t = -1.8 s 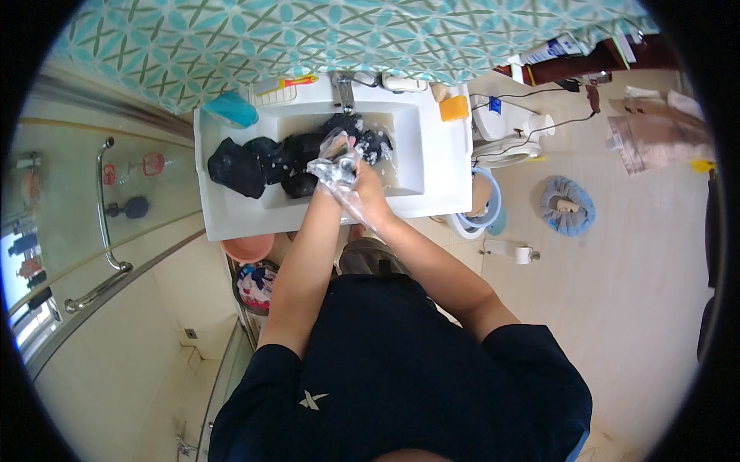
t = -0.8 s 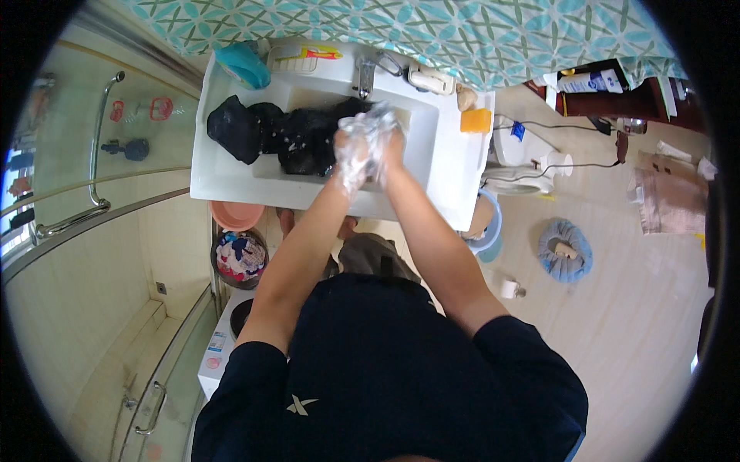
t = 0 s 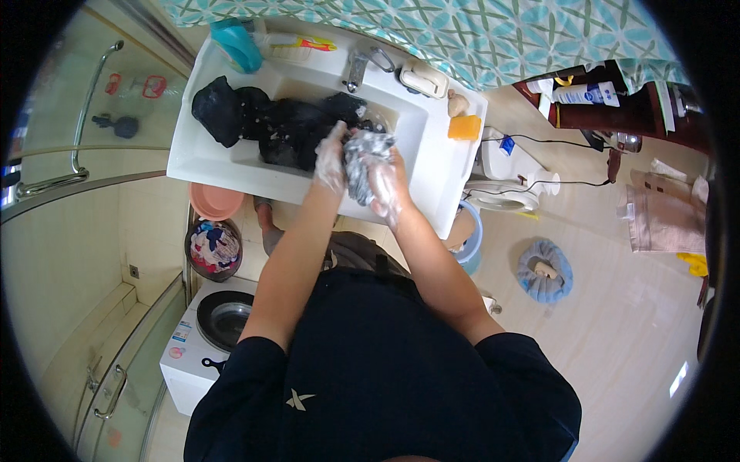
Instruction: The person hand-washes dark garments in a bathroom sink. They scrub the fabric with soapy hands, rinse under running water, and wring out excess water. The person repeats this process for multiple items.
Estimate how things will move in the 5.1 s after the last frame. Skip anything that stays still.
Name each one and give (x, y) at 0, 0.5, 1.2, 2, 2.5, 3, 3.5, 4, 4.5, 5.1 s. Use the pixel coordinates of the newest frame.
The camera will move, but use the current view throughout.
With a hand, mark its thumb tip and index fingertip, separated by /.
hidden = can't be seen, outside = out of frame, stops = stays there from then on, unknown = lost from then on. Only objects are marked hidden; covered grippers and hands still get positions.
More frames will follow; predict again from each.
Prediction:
dark wet garment: (312, 134) (314, 128) (305, 127) (301, 126) stops
left hand: (340, 124)/(354, 128) (336, 126)/(347, 123) (318, 127)/(319, 123) (323, 133)/(334, 131) (326, 134)/(337, 136) (330, 135)/(332, 127) (316, 131)/(327, 128) (316, 138)/(329, 136) (308, 128)/(323, 127) (319, 127)/(330, 127)
right hand: (364, 155)/(366, 138) (351, 133)/(361, 127) (349, 169)/(351, 145) (330, 136)/(333, 134) (324, 140)/(342, 132) (332, 134)/(340, 132) (327, 134)/(336, 129) (318, 139)/(330, 132) (326, 138)/(329, 139) (330, 132)/(336, 129)

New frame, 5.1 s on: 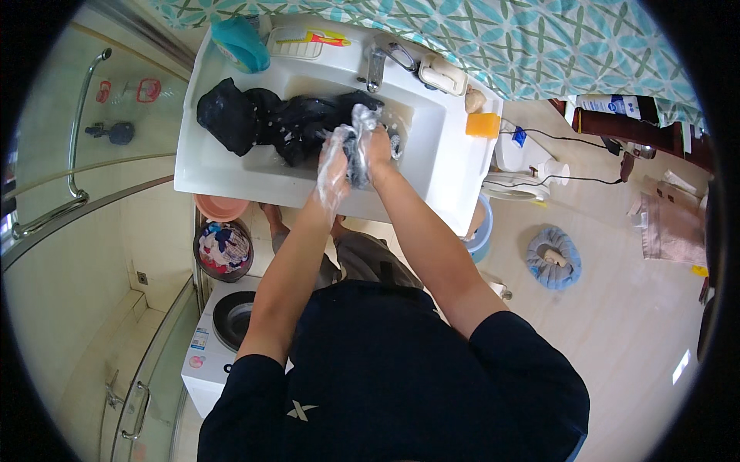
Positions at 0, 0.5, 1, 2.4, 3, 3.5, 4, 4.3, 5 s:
left hand: (334, 127)/(346, 126) (333, 141)/(312, 121) (333, 125)/(339, 128) (350, 133)/(363, 128) (336, 127)/(347, 127) (327, 144)/(345, 140) (343, 138)/(357, 137) (344, 135)/(358, 135) (342, 138)/(349, 148)
right hand: (348, 133)/(352, 128) (396, 111)/(380, 117) (351, 135)/(356, 129) (390, 162)/(376, 153) (348, 144)/(353, 137) (356, 135)/(356, 136) (356, 134)/(356, 135) (348, 132)/(349, 128) (356, 131)/(359, 129)

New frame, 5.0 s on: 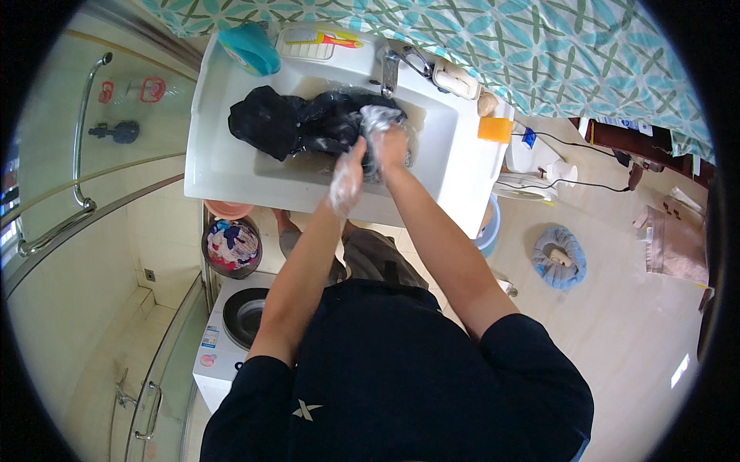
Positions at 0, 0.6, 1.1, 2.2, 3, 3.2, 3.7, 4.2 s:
dark wet garment: (330, 125) (342, 135) (354, 137) (361, 133) (347, 141) (351, 147) (352, 147) (359, 156)
left hand: (354, 140)/(361, 151) (353, 151)/(369, 148) (315, 144)/(302, 152) (276, 137)/(299, 125) (311, 147)/(318, 131) (325, 172)/(331, 154) (319, 172)/(311, 159) (337, 134)/(346, 137)
right hand: (368, 135)/(371, 132) (376, 147)/(380, 137) (430, 156)/(410, 147) (374, 127)/(352, 137) (369, 153)/(361, 137) (363, 134)/(349, 130) (380, 130)/(374, 122) (374, 134)/(370, 120)

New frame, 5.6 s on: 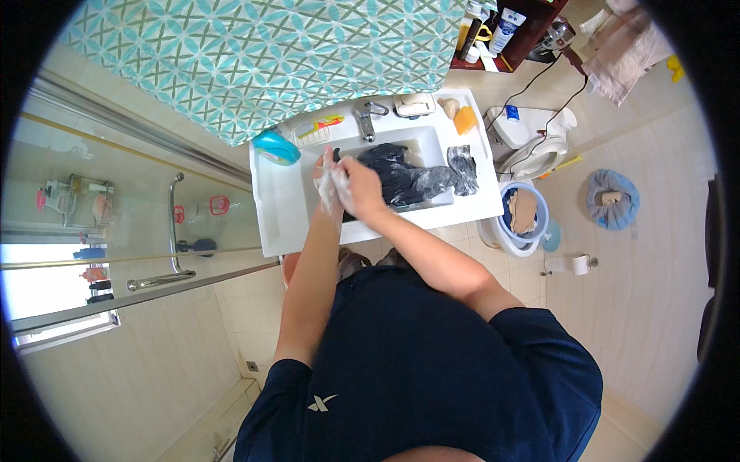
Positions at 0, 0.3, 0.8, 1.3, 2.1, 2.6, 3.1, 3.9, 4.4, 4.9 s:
dark wet garment: (387, 177) (389, 174) (388, 172) (365, 180) (368, 180) (375, 187) (377, 183) (368, 173) (379, 184) (359, 178)
left hand: (330, 153)/(339, 156) (335, 139)/(349, 141) (341, 137)/(357, 141) (338, 135)/(346, 144) (357, 165)/(362, 162) (352, 139)/(358, 145) (358, 142)/(364, 152) (341, 154)/(347, 150) (365, 149)/(366, 158) (312, 147)/(330, 140)
right hand: (338, 164)/(344, 167) (337, 147)/(343, 158) (344, 143)/(348, 154) (362, 143)/(355, 149) (368, 138)/(366, 140) (366, 140)/(360, 155) (364, 128)/(360, 149) (378, 138)/(370, 145) (369, 146)/(370, 142) (363, 149)/(353, 151)

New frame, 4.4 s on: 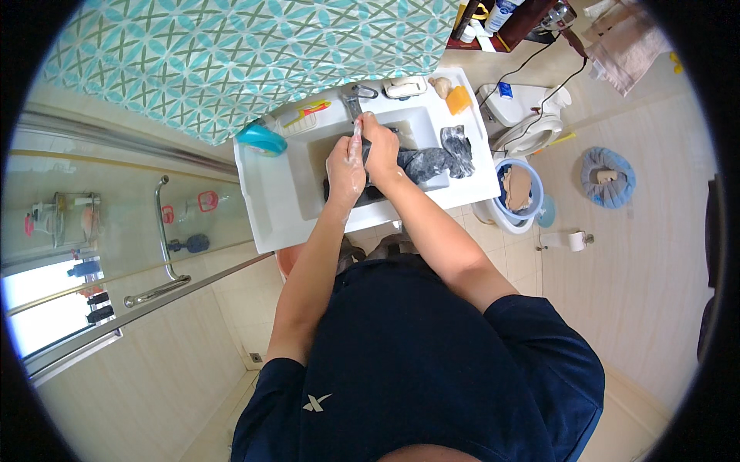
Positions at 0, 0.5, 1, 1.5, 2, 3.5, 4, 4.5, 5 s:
dark wet garment: (372, 173) (352, 168) (364, 159) (353, 170) (375, 163) (359, 176) (359, 175) (354, 164) (375, 160)
left hand: (356, 137)/(357, 146) (300, 140)/(318, 129) (308, 154)/(330, 144) (319, 156)/(345, 140) (315, 156)/(321, 144) (351, 159)/(354, 139) (336, 186)/(339, 171) (338, 149)/(344, 147) (324, 126)/(340, 130)
right hand: (359, 133)/(360, 129) (354, 137)/(343, 140) (336, 181)/(333, 180) (338, 119)/(348, 91) (340, 164)/(329, 142) (332, 128)/(335, 124) (323, 139)/(326, 137) (355, 126)/(357, 123) (331, 137)/(334, 148)

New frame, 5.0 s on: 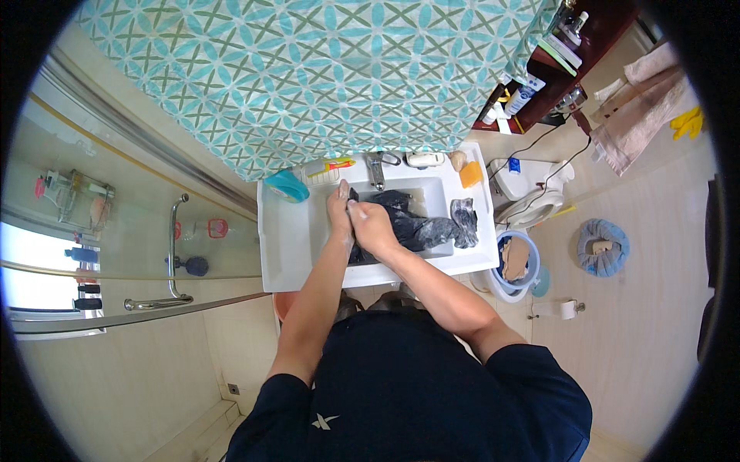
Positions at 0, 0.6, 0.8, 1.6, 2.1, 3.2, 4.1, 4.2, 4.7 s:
dark wet garment: (391, 224) (395, 228) (396, 223) (398, 226) (379, 225) (373, 219) (394, 216) (381, 221) (383, 227)
left hand: (350, 185)/(363, 191) (355, 184)/(365, 193) (348, 183)/(362, 188) (345, 184)/(357, 191) (349, 180)/(359, 179) (372, 191)/(374, 168) (369, 219)/(375, 219) (360, 206)/(370, 206) (367, 196)/(376, 210)
right hand: (355, 197)/(356, 207) (371, 183)/(367, 195) (359, 187)/(357, 198) (356, 188)/(353, 203) (367, 169)/(368, 175) (371, 156)/(360, 149) (421, 179)/(421, 175) (398, 200)/(398, 198) (383, 200)/(373, 213)

